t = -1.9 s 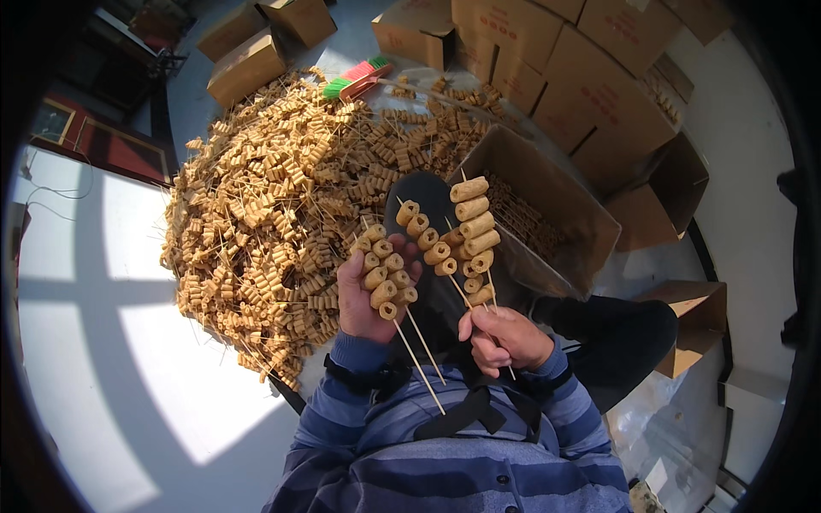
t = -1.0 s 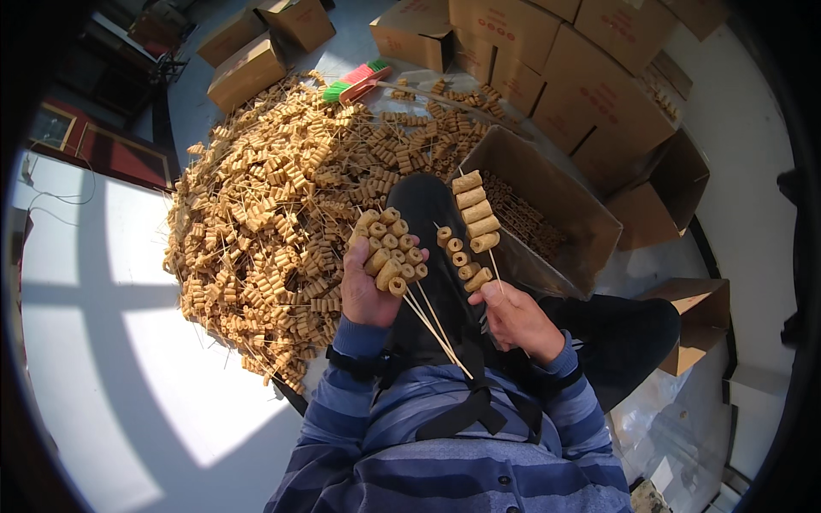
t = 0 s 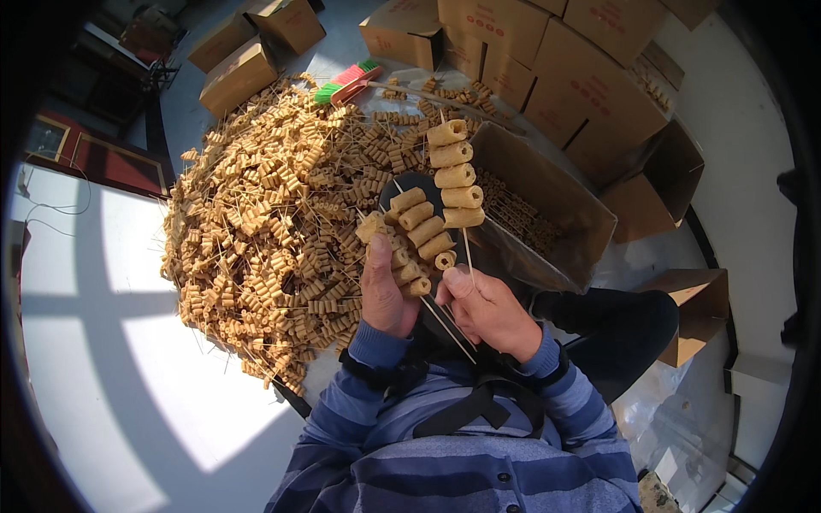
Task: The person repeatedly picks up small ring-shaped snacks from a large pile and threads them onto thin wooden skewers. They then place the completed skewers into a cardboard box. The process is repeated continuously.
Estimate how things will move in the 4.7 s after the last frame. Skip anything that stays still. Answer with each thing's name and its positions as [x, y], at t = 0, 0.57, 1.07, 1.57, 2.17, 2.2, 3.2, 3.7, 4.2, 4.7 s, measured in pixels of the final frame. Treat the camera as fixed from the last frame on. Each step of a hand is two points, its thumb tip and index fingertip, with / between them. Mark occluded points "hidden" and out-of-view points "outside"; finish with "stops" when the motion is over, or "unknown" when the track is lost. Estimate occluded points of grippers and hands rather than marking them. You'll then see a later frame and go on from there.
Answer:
bunch of snack ring skewers: [418, 235] [412, 249] [408, 249] [412, 247] [402, 242] [404, 241] [391, 252] [400, 261] [403, 257] [402, 245]
left hand: [371, 239]/[406, 213] [354, 241]/[405, 210] [357, 244]/[408, 210] [364, 248]/[408, 212] [348, 253]/[385, 211] [348, 252]/[385, 211] [339, 236]/[390, 211] [352, 247]/[414, 220] [357, 251]/[407, 221] [361, 245]/[408, 214]
right hand: [451, 274]/[447, 301] [459, 269]/[446, 297] [453, 275]/[447, 291] [457, 274]/[449, 286] [448, 284]/[439, 297] [448, 284]/[439, 296] [464, 284]/[468, 288] [449, 321]/[453, 326] [437, 320]/[455, 246] [388, 315]/[420, 227]

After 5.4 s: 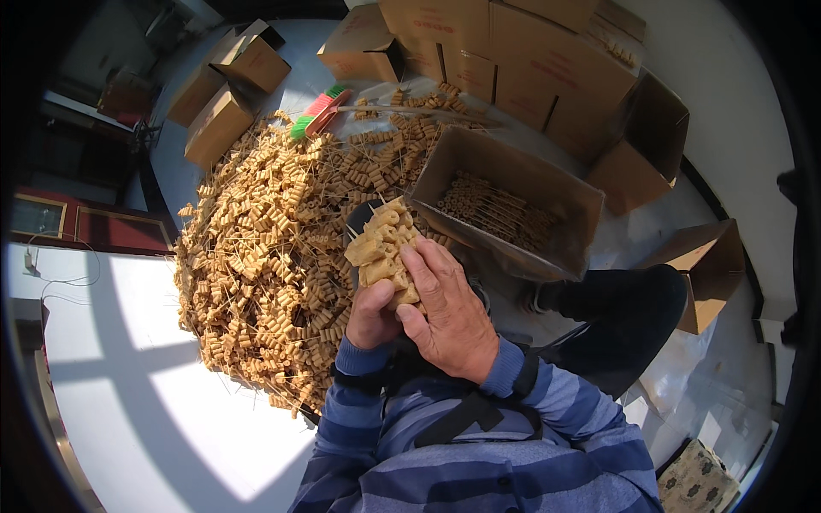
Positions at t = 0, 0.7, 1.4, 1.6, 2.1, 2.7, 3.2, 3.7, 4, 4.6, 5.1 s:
bunch of snack ring skewers: [387, 253] [473, 211] [530, 230] [527, 243] [526, 254] [526, 253] hidden hidden hidden hidden hidden
left hand: [379, 281]/[406, 238] [484, 246]/[458, 188] [508, 244]/[531, 225] [510, 257]/[532, 241] [517, 273]/[537, 249] [524, 254]/[544, 243] [368, 174]/[365, 152] [309, 321]/[310, 322] [301, 246]/[274, 251] [332, 255]/[322, 273] [334, 257]/[335, 266]
right hand: [403, 309]/[408, 246] [475, 277]/[498, 210] [662, 215]/[653, 206] [658, 211]/[650, 210] [638, 221]/[639, 210] [623, 229]/[624, 213] [620, 212]/[609, 209] [510, 225]/[499, 222] [491, 234]/[486, 234] [486, 244]/[481, 241] [494, 244]/[490, 243]

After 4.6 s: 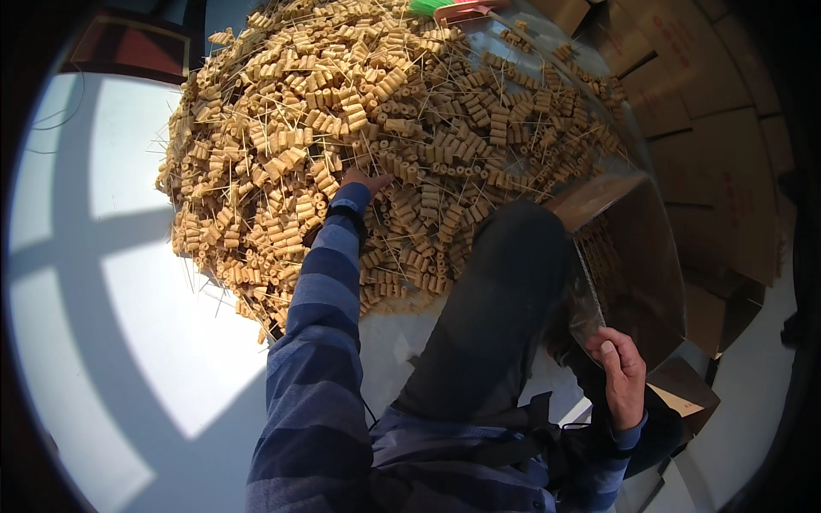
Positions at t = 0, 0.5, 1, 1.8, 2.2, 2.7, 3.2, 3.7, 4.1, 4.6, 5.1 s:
bunch of snack ring skewers: hidden [382, 147] [349, 114] [500, 209] [634, 318] [702, 291] [606, 330] [640, 288] [662, 290] [652, 262] [673, 335]
left hand: [390, 177]/[364, 188] [387, 174]/[381, 183] [338, 161]/[342, 171] [434, 353]/[441, 375] [517, 422]/[511, 431] [466, 412]/[466, 401] [546, 403]/[557, 395] [405, 152]/[386, 139] [392, 130]/[399, 138] [535, 367]/[535, 364] [595, 405]/[600, 342]
right hand: [606, 346]/[600, 332] [611, 349]/[604, 337] [602, 352]/[596, 337] [559, 404]/[544, 367] [540, 426]/[502, 418] [642, 375]/[614, 377] [591, 395]/[572, 395] [622, 360]/[602, 368] [638, 359]/[618, 364] [624, 331]/[598, 328] [623, 389]/[609, 388]

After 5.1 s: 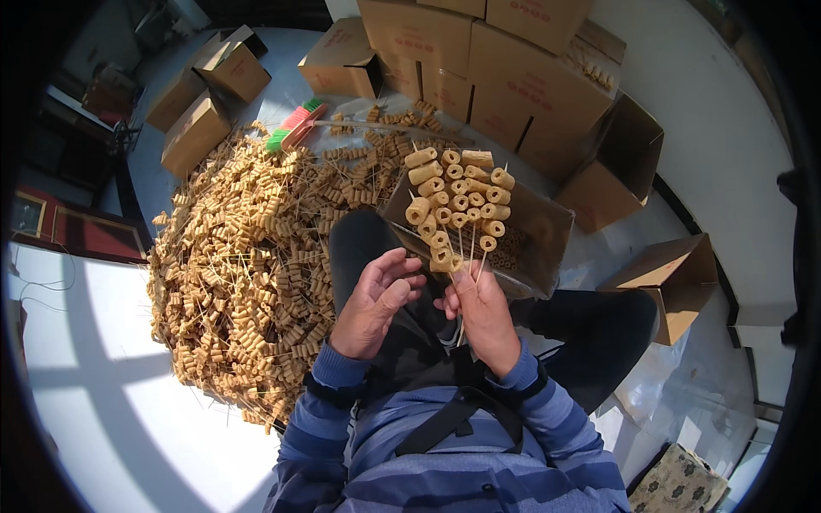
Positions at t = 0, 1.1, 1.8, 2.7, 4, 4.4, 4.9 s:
bunch of snack ring skewers: [458, 205] [424, 242] [411, 261] [399, 273] stops
left hand: [401, 281]/[404, 252] [370, 249]/[392, 226] [357, 255]/[393, 232] [344, 266]/[401, 236] [352, 269]/[392, 235] [349, 269]/[399, 238] [353, 271]/[409, 237]
right hand: [459, 270]/[451, 279] [462, 306]/[451, 320] [448, 324]/[434, 341] [445, 334]/[433, 353] [441, 331]/[425, 337] [448, 309]/[429, 327] [439, 317]/[421, 342]

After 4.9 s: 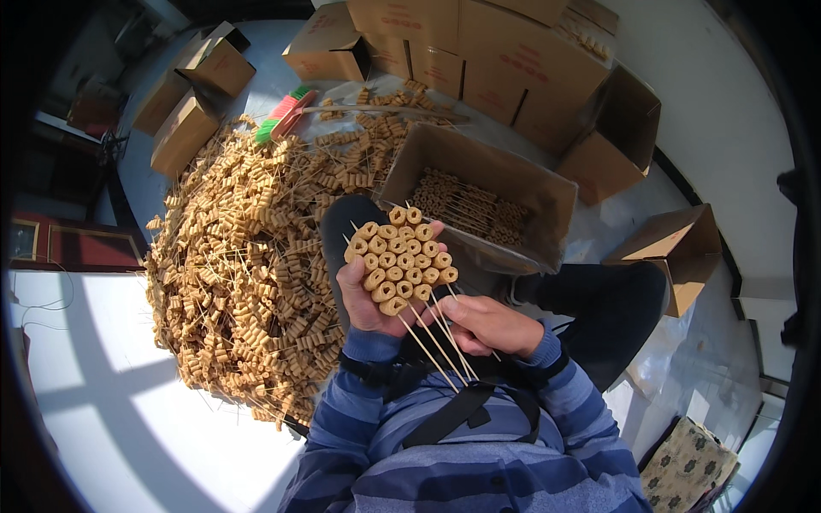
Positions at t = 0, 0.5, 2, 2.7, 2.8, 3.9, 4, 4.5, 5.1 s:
bunch of snack ring skewers: [400, 259] [415, 249] [545, 191] [510, 218] [509, 219] [498, 228] [499, 227] hidden hidden
left hand: [353, 256]/[410, 216] [391, 267]/[411, 224] [555, 217]/[530, 156] [499, 233]/[525, 204] [500, 231]/[527, 204] [503, 228]/[514, 215] [502, 228]/[510, 218] [491, 176]/[486, 158] [245, 278]/[225, 279]
right hand: [447, 298]/[429, 326] [402, 301]/[450, 221] [566, 239]/[559, 217] [516, 290]/[525, 258] [516, 290]/[524, 258] [495, 303]/[497, 278] [493, 305]/[496, 281] [481, 308]/[480, 290] [449, 313]/[450, 299]

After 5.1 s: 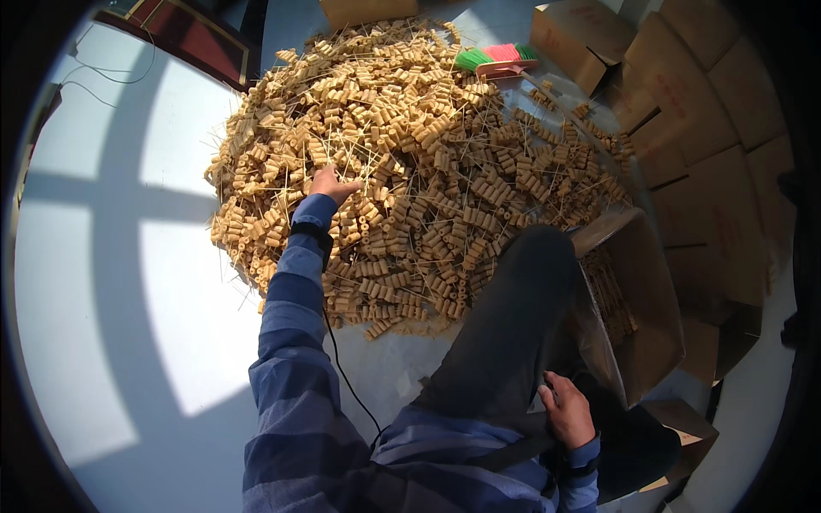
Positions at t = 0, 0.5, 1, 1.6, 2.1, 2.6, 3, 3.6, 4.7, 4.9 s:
bunch of snack ring skewers: hidden hidden [387, 168] [401, 159] [382, 154] [491, 254] [571, 321] [633, 325] [543, 372] [552, 359]
left hand: [360, 186]/[333, 168] [356, 158]/[343, 141] [376, 177]/[363, 182] [384, 184]/[375, 193] [356, 177]/[352, 192] [472, 289]/[476, 305] [523, 362]/[513, 377] [501, 412]/[496, 364] [503, 413]/[511, 371] [493, 358]/[498, 301]
right hand: [544, 389]/[550, 375] [538, 389]/[543, 379] [539, 389]/[545, 377] [540, 388]/[546, 377] [541, 385]/[547, 371] [529, 358]/[542, 312] [529, 362]/[517, 336] [601, 332]/[584, 323] [546, 404]/[537, 407] [553, 396]/[542, 404]

